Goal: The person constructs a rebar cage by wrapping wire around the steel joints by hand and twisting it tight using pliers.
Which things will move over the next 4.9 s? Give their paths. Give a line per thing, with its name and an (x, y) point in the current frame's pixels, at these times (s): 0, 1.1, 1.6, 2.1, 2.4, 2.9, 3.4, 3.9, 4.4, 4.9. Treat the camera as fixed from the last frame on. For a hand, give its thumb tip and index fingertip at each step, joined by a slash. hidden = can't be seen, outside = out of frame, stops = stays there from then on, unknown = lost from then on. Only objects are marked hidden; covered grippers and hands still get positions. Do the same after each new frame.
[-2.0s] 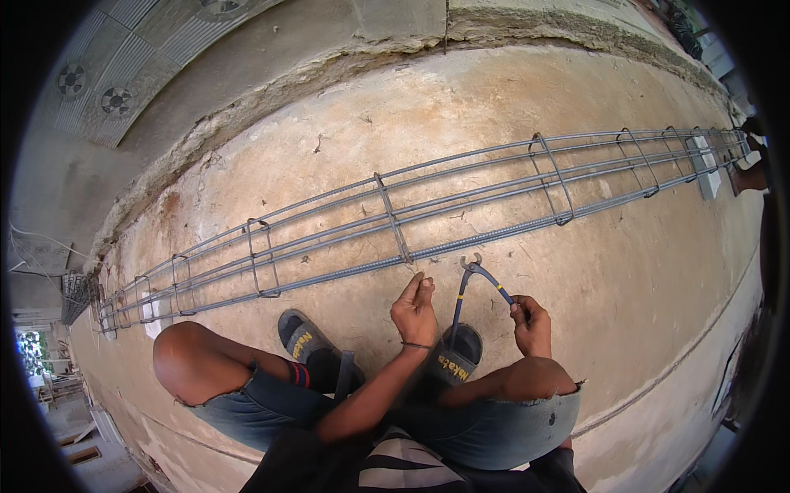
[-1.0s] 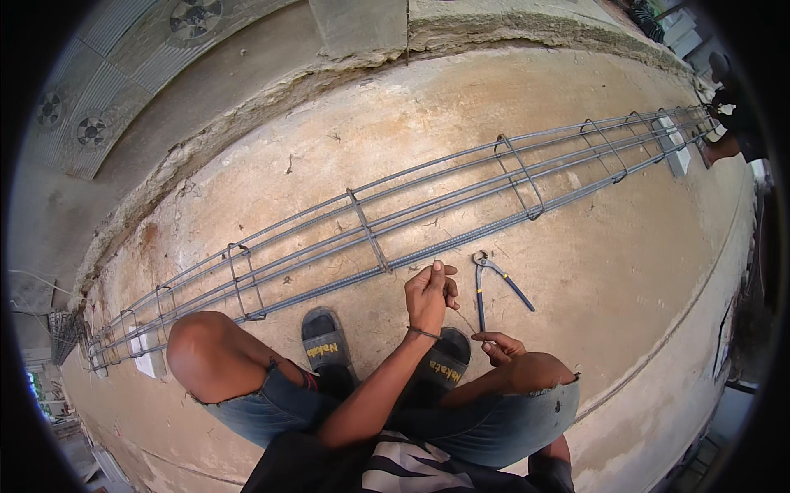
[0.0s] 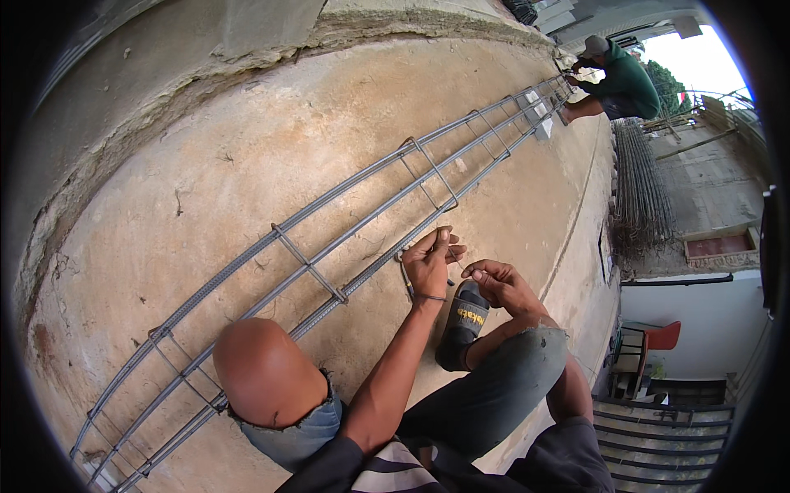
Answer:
thin tie wire: (462, 266) (434, 204) (439, 201) (443, 200) (443, 208) (435, 207) (434, 206) (441, 204) (489, 236) (478, 234)
left hand: (445, 230)/(452, 228) (441, 185)/(429, 187) (449, 182)/(440, 186) (452, 194)/(446, 195) (447, 217)/(446, 210) (430, 223)/(446, 204) (429, 202)/(427, 205) (439, 195)/(422, 185) (447, 207)/(451, 186) (453, 206)/(452, 198)
right hand: (475, 275)/(463, 277) (435, 209)/(428, 208) (437, 212)/(429, 208) (437, 207)/(432, 207) (440, 208)/(435, 208) (434, 208)/(433, 208) (436, 208)/(437, 208) (440, 209)/(440, 209) (466, 198)/(466, 201) (472, 188)/(466, 197)

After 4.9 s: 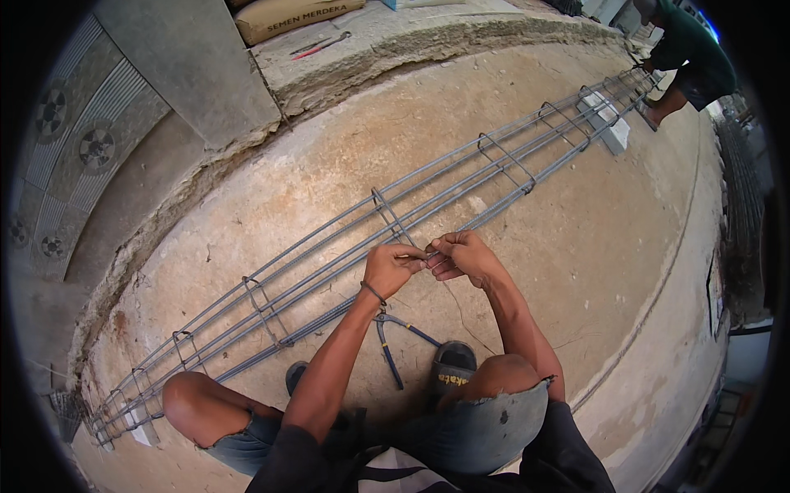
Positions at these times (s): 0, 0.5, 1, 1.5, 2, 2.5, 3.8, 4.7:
blue-handled pliers: (395, 334) (395, 334) (395, 334) (395, 334) (395, 334) (395, 334) (447, 278) (461, 245)
thin tie wire: (452, 296) (436, 308) (516, 269) (560, 234) (499, 290) (428, 300) (459, 326) (483, 318)
left hand: (420, 261)/(421, 252) (415, 249)/(413, 248) (421, 271)/(424, 271) (426, 264)/(422, 251) (418, 257)/(419, 247) (422, 269)/(416, 261) (414, 269)/(414, 269) (443, 262)/(445, 246)
right hand: (434, 239)/(429, 250) (418, 263)/(427, 257) (413, 254)/(426, 252) (445, 249)/(451, 249) (437, 289)/(428, 284) (413, 337)/(416, 332) (470, 297)/(473, 301) (505, 257)/(483, 233)

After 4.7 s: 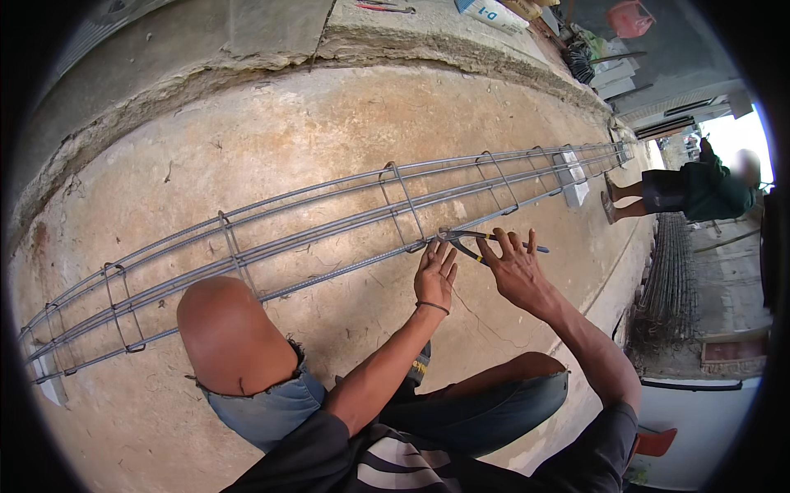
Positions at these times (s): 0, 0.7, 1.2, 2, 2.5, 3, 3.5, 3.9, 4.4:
blue-handled pliers: (475, 244) (471, 248) (476, 279) (465, 275) (465, 278) (463, 269) (466, 282) (466, 259) (453, 281)
thin tie wire: (470, 311) (470, 311) (525, 337) (532, 339) (515, 334) (558, 312) (533, 333) (559, 315) (493, 346)
left hand: (434, 252)/(435, 238) (433, 247)/(441, 241) (454, 233)/(449, 246) (457, 243)/(458, 255) (455, 242)/(452, 258) (455, 241)/(460, 250) (461, 246)/(453, 263) (460, 233)/(465, 244) (456, 250)/(454, 263)
right hand: (502, 264)/(490, 239) (485, 266)/(483, 250) (478, 296)/(479, 300) (470, 307)/(467, 303) (477, 305)/(486, 282) (492, 294)/(495, 286) (477, 305)/(480, 311) (497, 283)/(494, 267) (450, 308)/(451, 319)

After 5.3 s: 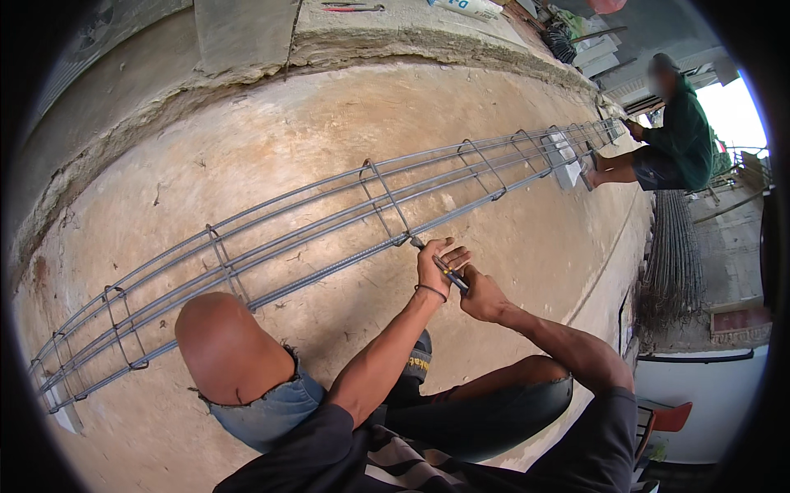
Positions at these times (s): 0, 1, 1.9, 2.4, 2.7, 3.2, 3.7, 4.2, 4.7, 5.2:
blue-handled pliers: (444, 267) (453, 276) (482, 271) (464, 287) stops
thin tie wire: hidden hidden (453, 335) (532, 283) (543, 301) (478, 218) (402, 187) (430, 168) (386, 171) (354, 149)
left hand: (442, 239)/(452, 242) (448, 239)/(439, 258) (438, 246)/(443, 251) (495, 181)/(488, 188) (368, 152)/(353, 160) (378, 163)/(374, 171) (360, 165)/(360, 167) (359, 167)/(351, 170) (363, 167)/(356, 173) (367, 164)/(368, 171)
right hand: (455, 297)/(460, 288) (465, 311)/(475, 297) (506, 285)/(498, 293) (514, 215)/(500, 219) (512, 226)/(506, 237) (478, 229)/(475, 230) (410, 198)/(409, 200) (445, 178)/(442, 183) (399, 180)/(399, 183) (371, 187)/(373, 188)

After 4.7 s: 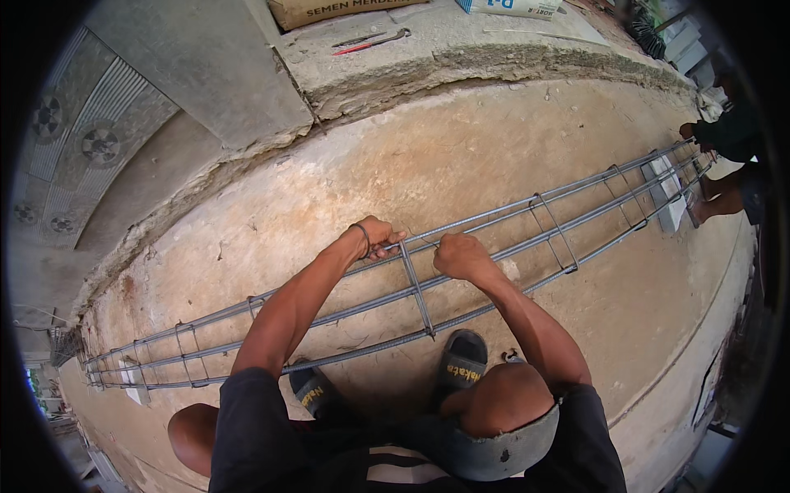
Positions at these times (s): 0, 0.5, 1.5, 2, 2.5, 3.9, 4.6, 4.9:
thin tie wire: (428, 242) (397, 214) (512, 331) (509, 330) (524, 329) (447, 160) (430, 141) (403, 170)
left hand: (405, 235)/(397, 243) (409, 233)/(411, 239) (398, 251)/(400, 240) (388, 250)/(394, 235) (395, 244)/(387, 222) (403, 242)/(372, 215) (406, 230)/(402, 233) (405, 233)/(408, 239)
right hand: (440, 254)/(445, 254) (414, 257)/(420, 256) (407, 237)/(409, 239) (404, 237)/(406, 239) (408, 244)/(414, 236) (396, 221)/(394, 220) (423, 211)/(419, 205) (538, 328)/(542, 325)

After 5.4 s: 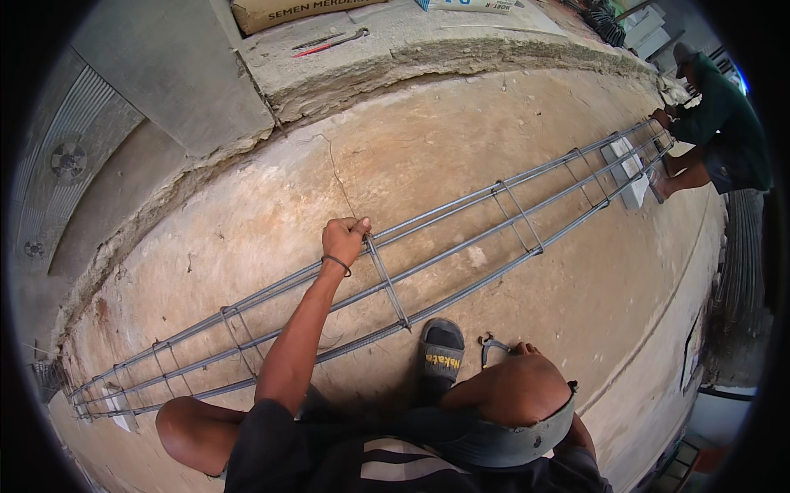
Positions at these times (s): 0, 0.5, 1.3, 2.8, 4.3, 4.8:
blue-handled pliers: (492, 349) (518, 318) (400, 200) (398, 184) (372, 199) (390, 189)
thin tie wire: (337, 175) (345, 172) (342, 167) (342, 167) (454, 256) (358, 119)
left hand: (363, 218)/(359, 230) (374, 203)/(372, 203) (372, 204)/(396, 200) (371, 189)/(386, 182) (377, 181)/(374, 179) (401, 181)/(398, 185)
right hand: (489, 392)/(493, 384) (546, 336)/(544, 324) (401, 180)/(395, 183) (398, 160)/(380, 160) (349, 167)/(355, 152) (388, 156)/(385, 149)

